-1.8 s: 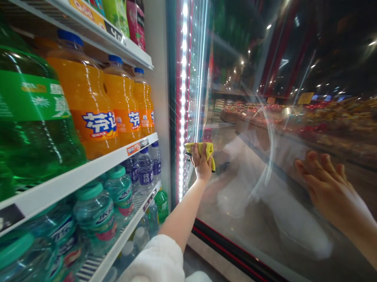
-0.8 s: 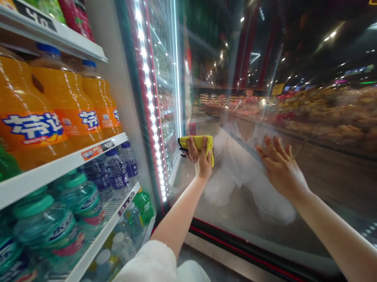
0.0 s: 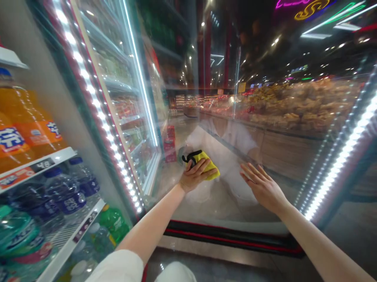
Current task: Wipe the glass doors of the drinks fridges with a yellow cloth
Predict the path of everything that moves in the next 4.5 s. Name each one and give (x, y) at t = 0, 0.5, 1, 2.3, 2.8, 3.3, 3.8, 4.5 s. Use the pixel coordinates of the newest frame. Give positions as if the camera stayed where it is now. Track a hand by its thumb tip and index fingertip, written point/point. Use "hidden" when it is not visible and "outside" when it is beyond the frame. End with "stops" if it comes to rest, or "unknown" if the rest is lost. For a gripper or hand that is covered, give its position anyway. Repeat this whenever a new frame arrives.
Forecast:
yellow cloth with black trim: (203, 165) (226, 167) (243, 160) (303, 163) (297, 181) (284, 181) (252, 183) (243, 174)
glass fridge door with red and black frame: (221, 98) (220, 101) (226, 101) (240, 103) (237, 104) (236, 109) (226, 109) (231, 120)
left hand: (206, 172)/(218, 168) (226, 175)/(243, 175) (244, 170)/(259, 169) (311, 173)/(313, 180) (301, 189)/(301, 194) (281, 187)/(294, 193) (244, 191)/(259, 192) (242, 183)/(255, 176)
right hand: (253, 182)/(239, 174) (281, 191)/(268, 179) (296, 195)/(280, 185) (321, 203)/(305, 195) (322, 215)/(305, 206) (324, 227)/(303, 212) (293, 213)/(276, 200) (272, 182)/(271, 175)

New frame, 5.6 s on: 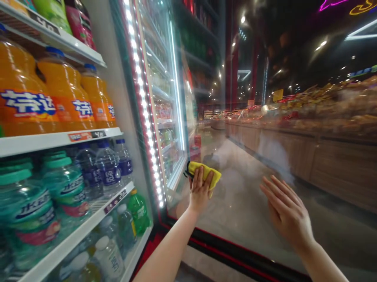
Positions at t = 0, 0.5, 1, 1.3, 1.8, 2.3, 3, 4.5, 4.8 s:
yellow cloth with black trim: (204, 174) (184, 177) (177, 176) (167, 171) (177, 193) (177, 196) (178, 192) (237, 192) (250, 182)
glass fridge door with red and black frame: (259, 110) (235, 122) (221, 131) (219, 133) (219, 136) (227, 136) (228, 140) (253, 120) (257, 114)
left hand: (213, 188)/(218, 174) (196, 184)/(190, 171) (184, 178)/(179, 167) (176, 173)/(169, 164) (182, 192)/(176, 183) (183, 195)/(175, 187) (185, 196)/(179, 187) (237, 204)/(248, 198) (252, 199)/(265, 191)
right hand: (269, 199)/(258, 186) (252, 201)/(241, 189) (254, 201)/(244, 187) (254, 199)/(243, 186) (253, 199)/(242, 186) (259, 217)/(246, 205) (260, 214)/(250, 203) (281, 223)/(263, 209) (300, 228)/(283, 213)

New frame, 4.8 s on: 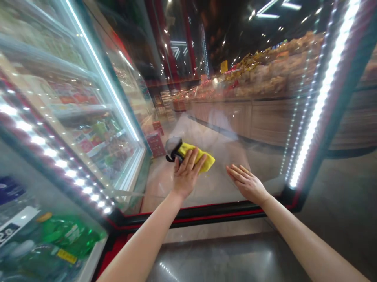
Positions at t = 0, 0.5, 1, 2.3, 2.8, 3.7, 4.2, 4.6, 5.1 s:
yellow cloth with black trim: (193, 157) (224, 149) (254, 153) (237, 176) (204, 182) (197, 182) (201, 187) (206, 187) (200, 188)
glass fridge door with red and black frame: (186, 82) (198, 88) (208, 91) (202, 98) (184, 99) (180, 101) (180, 105) (182, 105) (182, 108)
left hand: (197, 172)/(206, 161) (226, 164)/(240, 154) (253, 168)/(267, 163) (239, 186)/(251, 183) (203, 194)/(213, 185) (193, 191)/(198, 179) (196, 195)/(203, 183) (199, 194)/(206, 185) (193, 194)/(199, 187)
right hand: (236, 181)/(224, 174) (252, 175)/(240, 167) (287, 176)/(278, 162) (270, 183)/(270, 167) (227, 196)/(216, 182) (209, 192)/(196, 187) (209, 197)/(201, 192) (212, 193)/(205, 193) (204, 194)/(199, 192)

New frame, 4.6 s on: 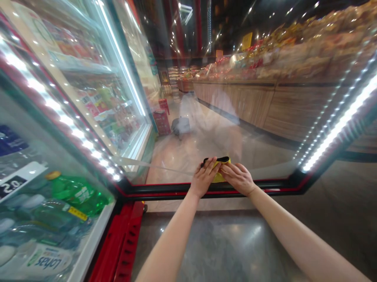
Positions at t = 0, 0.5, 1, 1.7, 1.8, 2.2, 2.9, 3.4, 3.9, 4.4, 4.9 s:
yellow cloth with black trim: (217, 168) (211, 169) (192, 172) (162, 179) (162, 178) (147, 183) (144, 191) (177, 185) (217, 179) (235, 174) (265, 165)
glass fridge door with red and black frame: (203, 70) (203, 74) (199, 80) (180, 98) (178, 97) (175, 103) (182, 101) (197, 86) (205, 77) (213, 75) (221, 76)
left hand: (208, 175)/(218, 166) (203, 174)/(210, 168) (183, 178)/(189, 172) (157, 184)/(160, 179) (155, 182)/(159, 178) (140, 191)/(145, 183) (140, 197)/(145, 192) (171, 191)/(175, 183) (208, 183)/(215, 175) (228, 177)/(237, 171) (254, 171)/(266, 165)
right hand: (223, 175)/(216, 174) (214, 175)/(209, 173) (196, 180)/(188, 177) (167, 186)/(159, 183) (167, 185)/(159, 182) (150, 189)/(147, 187) (149, 196)/(146, 195) (184, 189)/(176, 186) (224, 182)/(218, 181) (238, 178)/(236, 177) (269, 172)/(263, 169)

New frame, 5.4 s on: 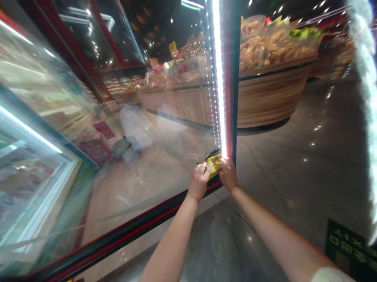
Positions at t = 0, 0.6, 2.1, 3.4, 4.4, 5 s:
yellow cloth with black trim: (213, 164) (213, 173) (174, 190) (232, 148) (238, 160) (246, 170)
glass fridge door with red and black frame: (130, 98) (124, 97) (112, 100) (122, 83) (136, 86) (129, 83)
left hand: (204, 176)/(211, 166) (208, 180)/(213, 174) (165, 202)/(173, 194) (224, 160)/(235, 151) (236, 174)/(247, 165) (235, 176)/(259, 159)
right hand: (221, 171)/(214, 164) (218, 179)/(213, 173) (179, 191)/(175, 189) (237, 158)/(231, 147) unknown

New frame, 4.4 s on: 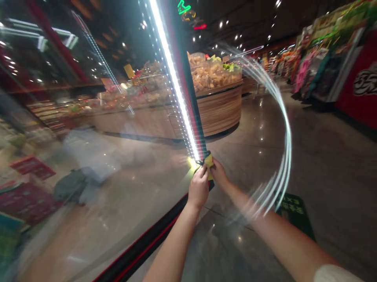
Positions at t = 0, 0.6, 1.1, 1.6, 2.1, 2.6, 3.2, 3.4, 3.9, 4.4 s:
yellow cloth with black trim: (203, 164) (212, 171) (219, 176) (217, 154) (217, 105) (208, 13) outside outside outside outside
glass fridge door with red and black frame: (94, 118) (90, 119) (101, 93) outside hidden hidden hidden hidden hidden hidden
left hand: (204, 177)/(211, 167) (203, 178)/(216, 160) (205, 180)/(217, 157) (211, 171)/(220, 143) (202, 125)/(216, 83) (195, 129)/(210, 86) (188, 97)/(198, 58) (187, 78)/(188, 26) (187, 80)/(183, 18) (164, 80)/(176, 49)

